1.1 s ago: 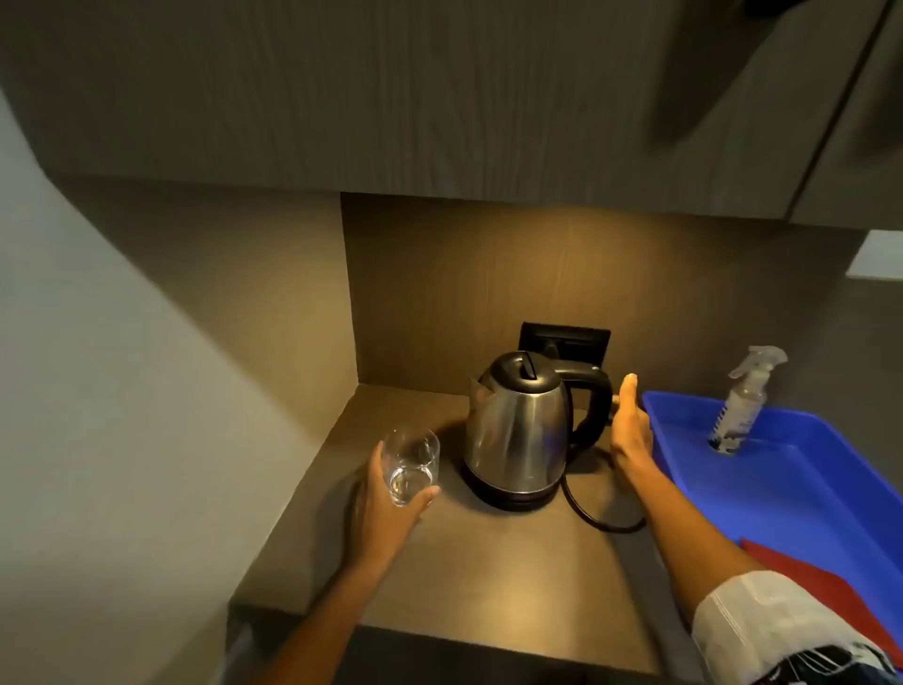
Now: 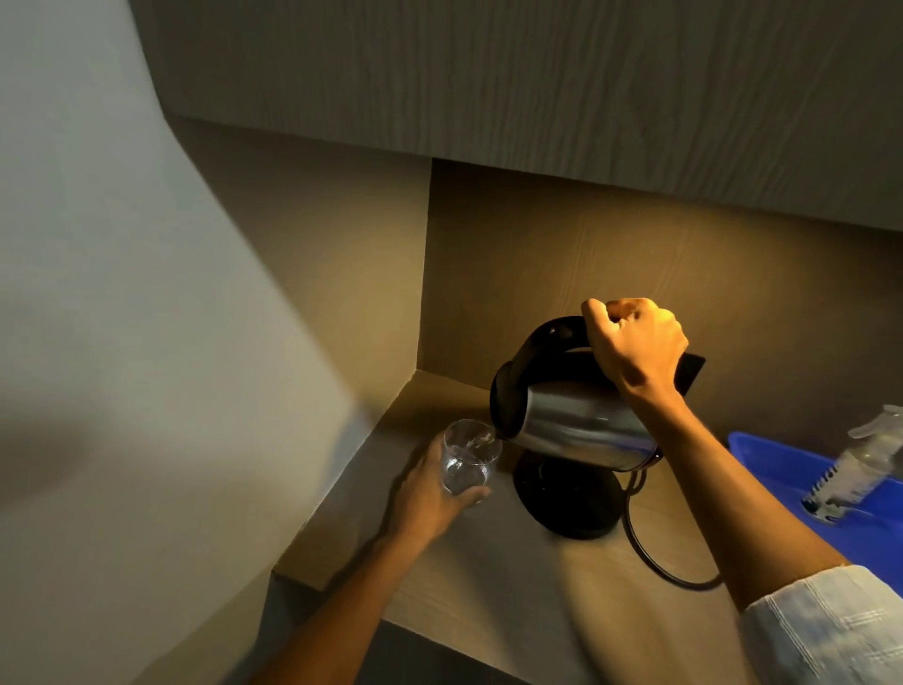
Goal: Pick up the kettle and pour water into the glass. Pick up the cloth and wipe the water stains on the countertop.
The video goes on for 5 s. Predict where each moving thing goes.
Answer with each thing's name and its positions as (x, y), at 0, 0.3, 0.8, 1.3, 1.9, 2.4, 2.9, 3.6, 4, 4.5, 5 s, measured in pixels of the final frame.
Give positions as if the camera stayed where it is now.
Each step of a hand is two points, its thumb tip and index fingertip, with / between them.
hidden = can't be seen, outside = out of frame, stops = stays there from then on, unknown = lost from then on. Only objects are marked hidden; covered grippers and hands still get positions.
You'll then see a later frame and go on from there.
stainless steel electric kettle: (581, 403) (572, 397) (564, 392) (583, 407) (590, 445) (587, 431) stops
clear drinking glass: (468, 456) (470, 455) (470, 456) (471, 455) (469, 458) (472, 461) (472, 461) (472, 461) (472, 461) (471, 454) (403, 453)
folded red cloth: outside outside outside outside outside outside outside (786, 593) (639, 605) (562, 547) (477, 480)
left hand: (491, 492)/(450, 428) (493, 489)/(455, 425) (493, 493)/(456, 426) (495, 491)/(458, 429) (489, 494)/(447, 431) (483, 500)/(437, 445) (687, 592)/(704, 569) (772, 582)/(708, 501) (492, 522)/(464, 476) (499, 481)/(446, 434) (438, 477)/(378, 426)
right hand: (598, 301)/(605, 343) (576, 296)/(591, 338) (548, 293)/(579, 331) (622, 307)/(629, 352) (698, 417)/(684, 426) (701, 423)/(677, 427) (880, 634)/outside (815, 569)/(822, 540) (590, 614)/(605, 562) (524, 557)/(524, 515) (436, 484)/(440, 454)

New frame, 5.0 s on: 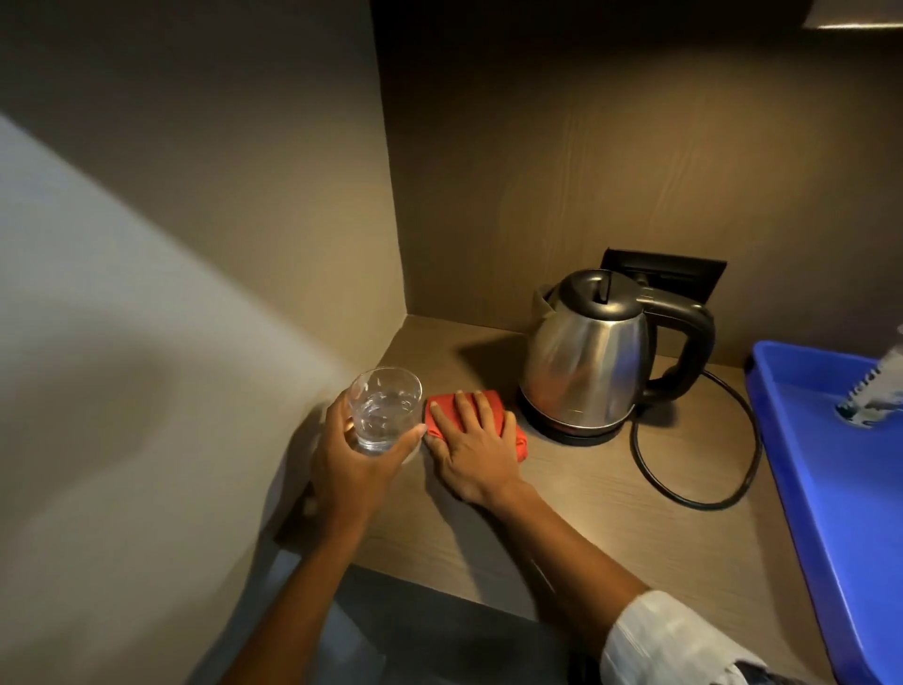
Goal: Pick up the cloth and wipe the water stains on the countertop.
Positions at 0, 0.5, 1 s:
clear drinking glass: (384, 410) (424, 414) (461, 425)
folded red cloth: (474, 425) (578, 505) (585, 525)
left hand: (423, 431)/(357, 383) (460, 439)/(399, 392) (497, 452)/(435, 401)
right hand: (431, 434)/(434, 402) (530, 533)/(529, 484) (590, 509)/(615, 496)

